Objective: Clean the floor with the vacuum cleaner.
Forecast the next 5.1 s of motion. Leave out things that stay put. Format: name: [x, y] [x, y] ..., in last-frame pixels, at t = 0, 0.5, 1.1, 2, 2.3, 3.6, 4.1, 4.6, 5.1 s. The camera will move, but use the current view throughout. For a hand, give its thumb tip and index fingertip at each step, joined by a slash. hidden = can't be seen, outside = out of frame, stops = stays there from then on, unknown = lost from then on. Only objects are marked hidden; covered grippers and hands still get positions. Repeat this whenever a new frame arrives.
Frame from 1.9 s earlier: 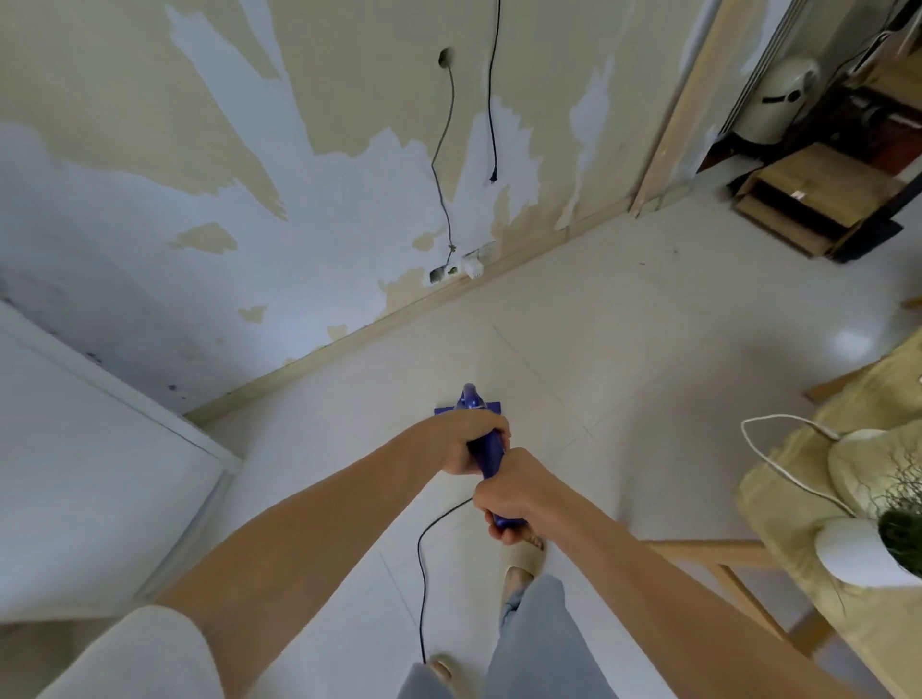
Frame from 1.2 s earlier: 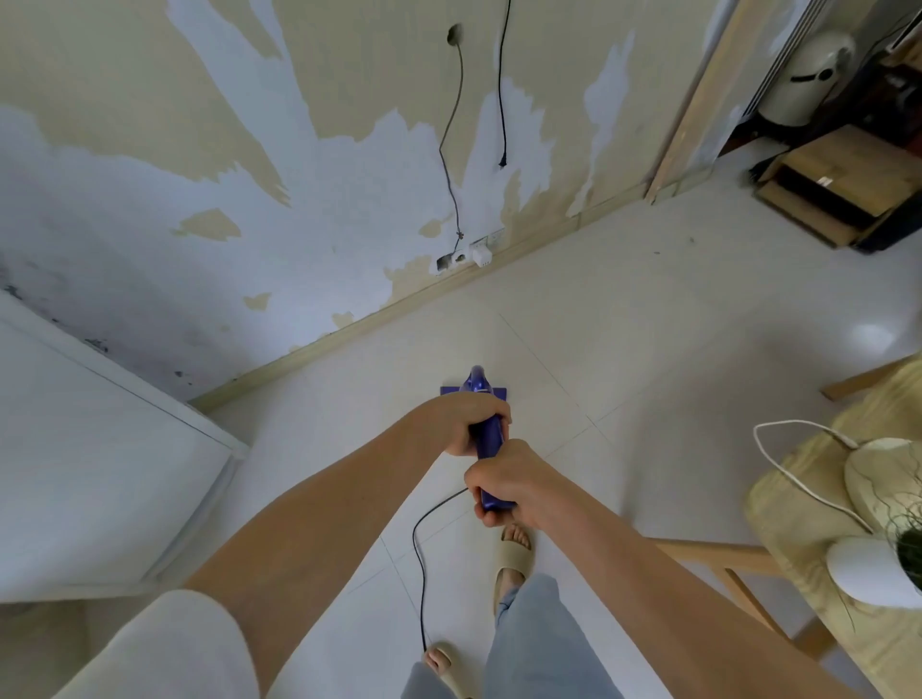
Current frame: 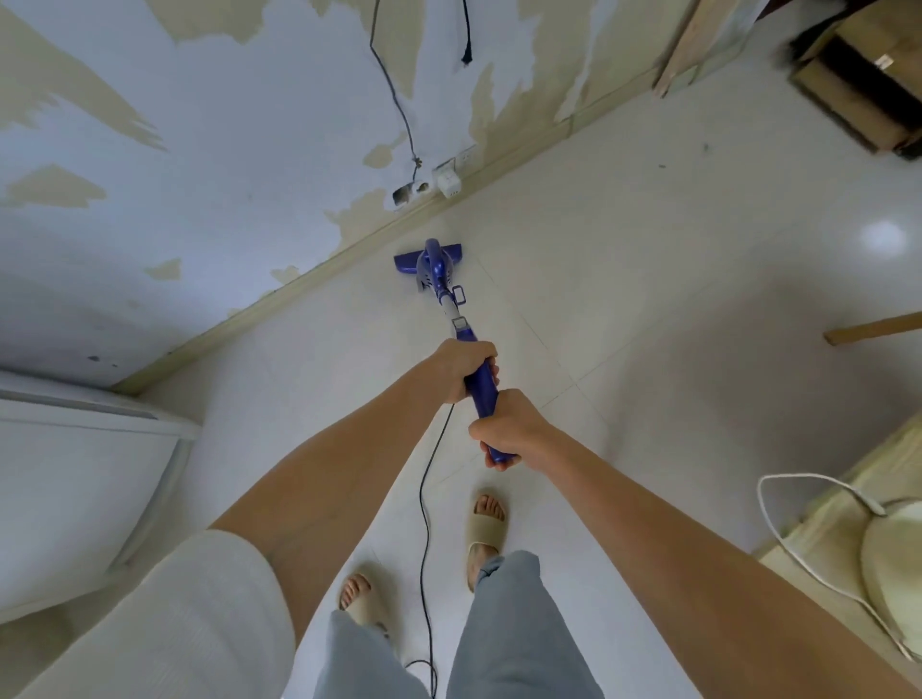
blue corded stick vacuum cleaner: [458, 320] [392, 373] [254, 577] [311, 399] [349, 274] [109, 485] [241, 370] [377, 252] [347, 271]
left hand: [497, 361]/[493, 360] [459, 424]/[443, 421] [327, 631]/[316, 636] [337, 463]/[335, 457] [359, 332]/[348, 328] [137, 539]/[118, 536] [245, 430]/[229, 425] [374, 304]/[358, 297] [350, 339]/[336, 332]
right hand: [482, 438]/[479, 425] [402, 495]/[410, 485] outside [258, 516]/[284, 497] [284, 368]/[304, 359] outside/[39, 553] [150, 440]/[185, 439] [295, 315]/[322, 315] [265, 352]/[293, 349]

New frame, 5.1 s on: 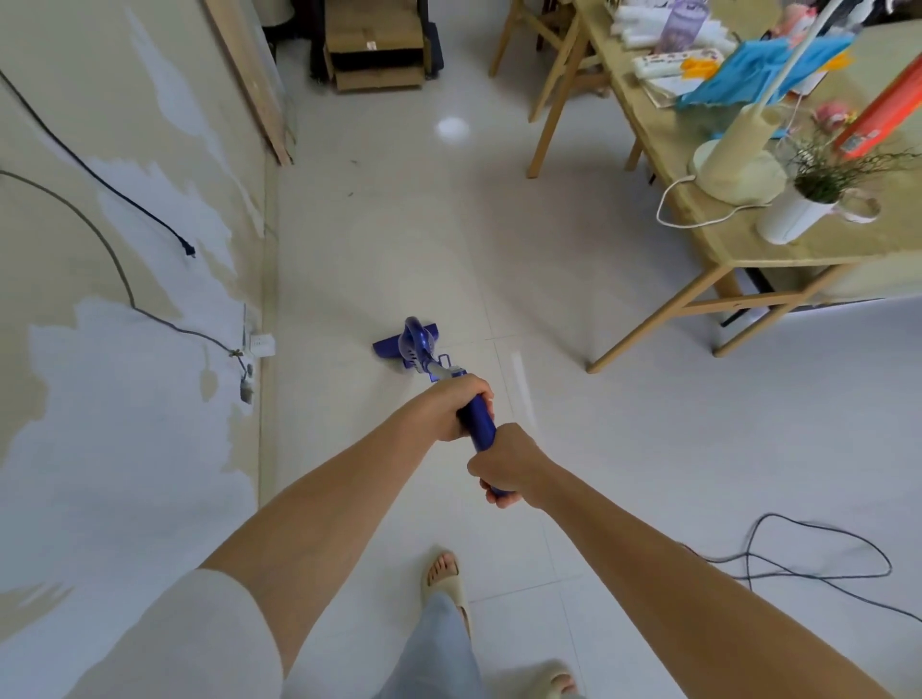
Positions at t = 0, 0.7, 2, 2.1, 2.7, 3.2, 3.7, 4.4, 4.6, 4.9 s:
blue corded stick vacuum cleaner: [439, 372] [496, 458] [714, 539] [704, 510] [652, 361] [675, 442] [646, 481] [507, 319] [473, 283] [455, 240]
left hand: [491, 402]/[487, 404] [533, 470]/[524, 468] [729, 579]/[733, 578] [715, 551]/[720, 548] [659, 407]/[666, 407] [707, 477]/[715, 480] [709, 492]/[715, 491] [549, 346]/[547, 344] [513, 310]/[509, 310] [490, 268]/[486, 267]
right hand: [483, 470]/[482, 451] [483, 551]/[499, 525] [697, 661]/[692, 623] [686, 622]/[682, 592] [634, 454]/[636, 442] [728, 565]/[738, 554] [745, 582]/[754, 575] [539, 401]/[536, 394] [492, 358]/[497, 351] [469, 311]/[475, 308]

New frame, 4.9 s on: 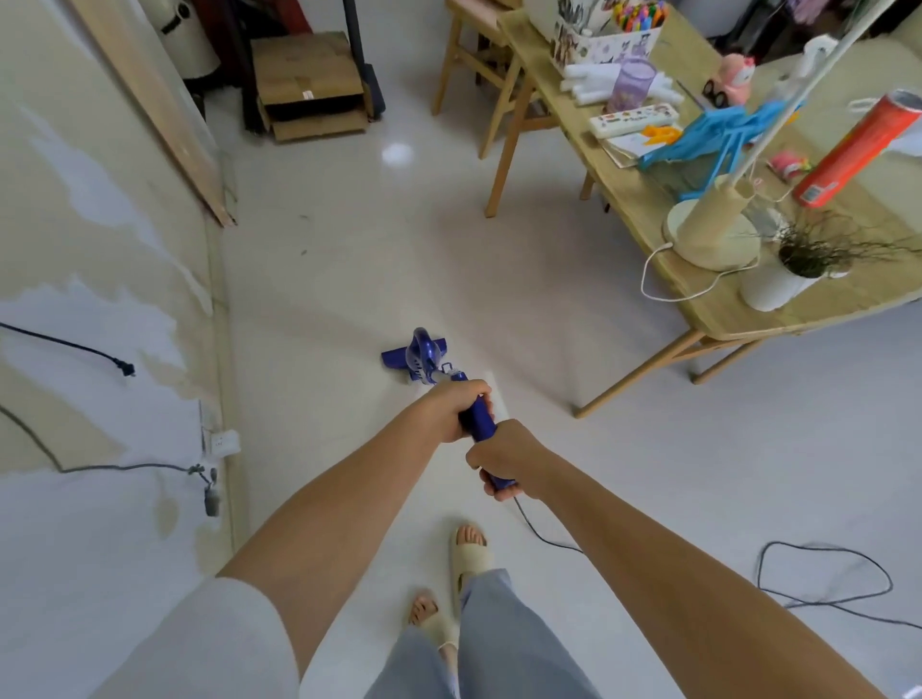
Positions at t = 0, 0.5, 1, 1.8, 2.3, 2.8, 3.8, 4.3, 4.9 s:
blue corded stick vacuum cleaner: [448, 375] [426, 277] [392, 211] [379, 192] [422, 242] [467, 272] [365, 176] [349, 172] [370, 188]
left hand: [490, 398]/[487, 403] [452, 302]/[452, 302] [421, 244]/[418, 240] [407, 221]/[402, 218] [455, 268]/[452, 260] [525, 279]/[516, 268] [394, 204]/[393, 200] [372, 194]/[370, 197] [402, 204]/[399, 206]
right hand: [477, 466]/[480, 452] [437, 351]/[439, 341] [404, 282]/[412, 281] [384, 259]/[395, 259] [435, 309]/[444, 306] [536, 319]/[530, 313] [386, 238]/[388, 231] [354, 228]/[363, 226] [387, 247]/[397, 243]

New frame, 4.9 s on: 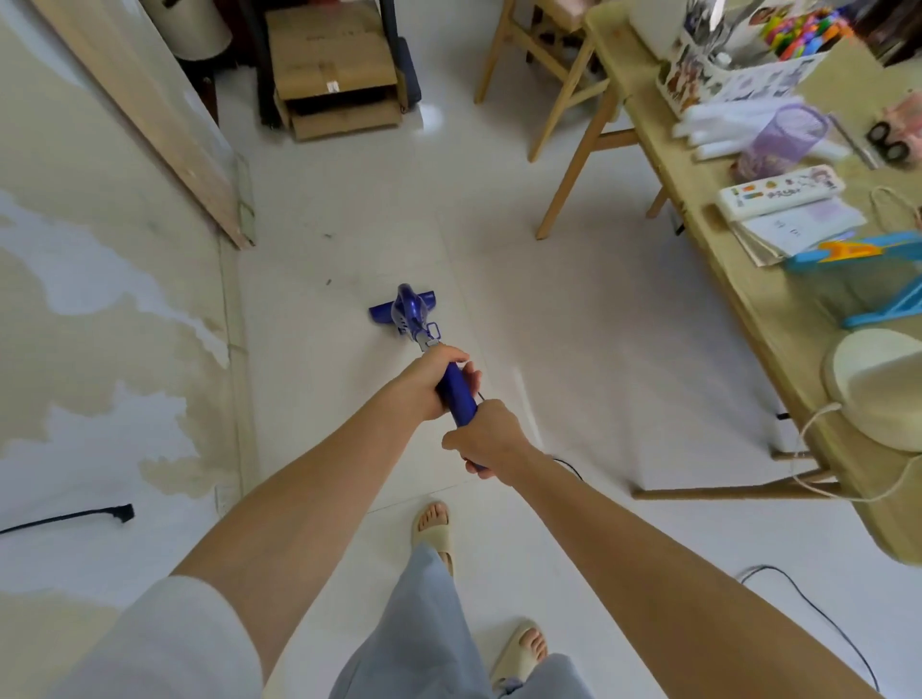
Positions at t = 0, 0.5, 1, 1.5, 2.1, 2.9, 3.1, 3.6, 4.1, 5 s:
blue corded stick vacuum cleaner: [429, 343] [557, 518] [592, 568] [491, 434] [372, 303] [341, 288] [354, 311] [380, 316] [477, 453] [439, 551]
left hand: [471, 362]/[467, 366] [600, 500]/[626, 528] [658, 552]/[644, 540] [546, 426]/[548, 436] [416, 326]/[414, 329] [389, 309]/[384, 309] [413, 340]/[407, 340] [434, 336]/[429, 337] [556, 457]/[549, 458] [453, 546]/[445, 563]
right hand: [454, 443]/[465, 428] [636, 607]/[654, 612] [710, 662]/[705, 645] [565, 515]/[568, 501] [411, 396]/[415, 380] [378, 371]/[380, 358] [401, 411]/[402, 396] [436, 401]/[435, 384] [588, 548]/[582, 546] [362, 641]/[373, 616]

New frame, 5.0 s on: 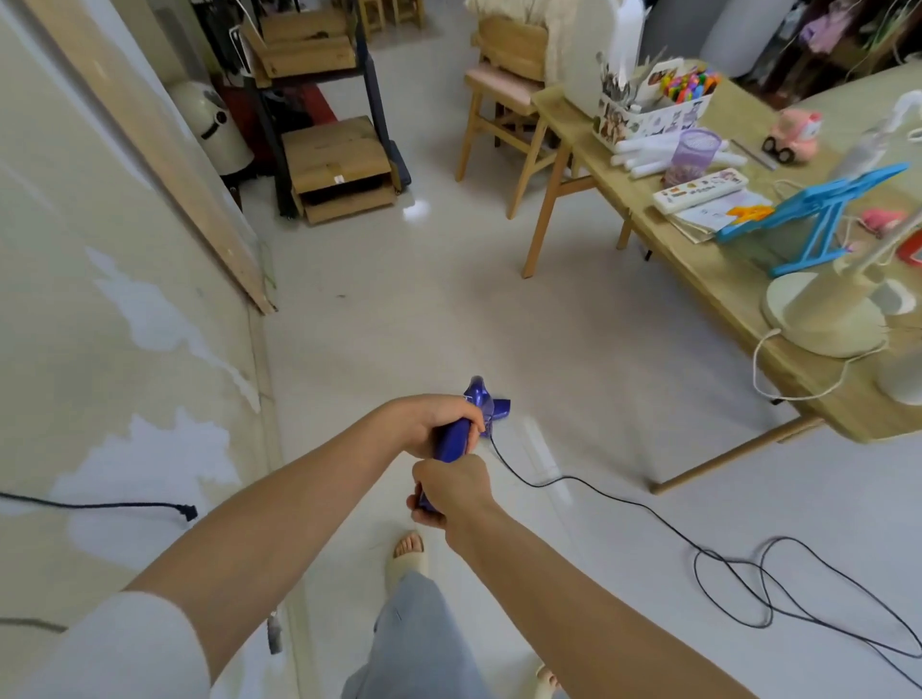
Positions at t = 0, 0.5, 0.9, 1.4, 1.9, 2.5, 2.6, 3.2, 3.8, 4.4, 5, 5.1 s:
blue corded stick vacuum cleaner: [470, 422] [433, 297] [430, 289] [472, 251] [498, 235] [430, 318] [411, 335] [349, 315] [313, 317] [265, 280] [222, 252] [220, 251]
left hand: [481, 432]/[475, 433] [447, 328]/[445, 326] [444, 329]/[440, 323] [479, 283]/[479, 277] [504, 261]/[508, 259] [448, 336]/[450, 337] [434, 351]/[435, 350] [387, 322]/[384, 317] [339, 331]/[338, 333] [299, 300]/[294, 299] [263, 273]/[255, 270] [257, 270]/[248, 266]
right hand: [421, 481]/[426, 470] [397, 353]/[406, 348] [390, 349]/[399, 344] [440, 310]/[446, 304] [478, 293]/[480, 287] [440, 386]/[440, 371] [436, 401]/[435, 388] [395, 368]/[393, 358] [322, 386]/[318, 378] [284, 339]/[280, 337] [234, 303]/[235, 298] [231, 303]/[232, 299]

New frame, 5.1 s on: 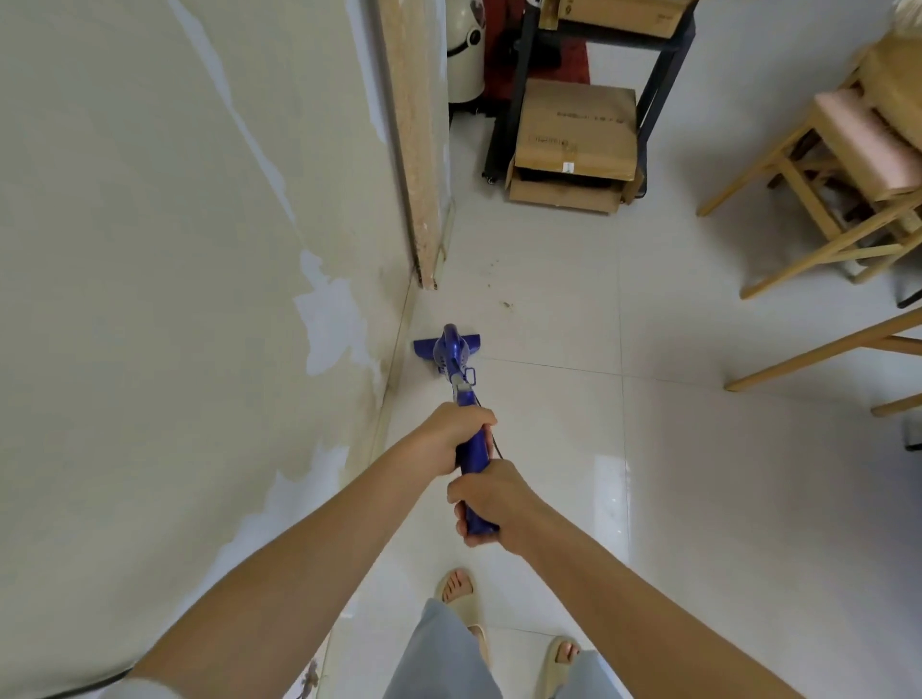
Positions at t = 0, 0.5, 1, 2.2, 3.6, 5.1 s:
blue corded stick vacuum cleaner: [462, 391] [470, 410] [471, 399] [681, 634] [578, 668] [504, 270]
left hand: [494, 427]/[490, 434] [505, 454]/[508, 453] [496, 441]/[497, 441] [736, 612]/[743, 621] [601, 665]/[602, 686] [530, 298]/[526, 300]
right hand: [453, 502]/[455, 492] [468, 537]/[471, 523] [479, 517]/[477, 506] outside outside [497, 344]/[497, 338]

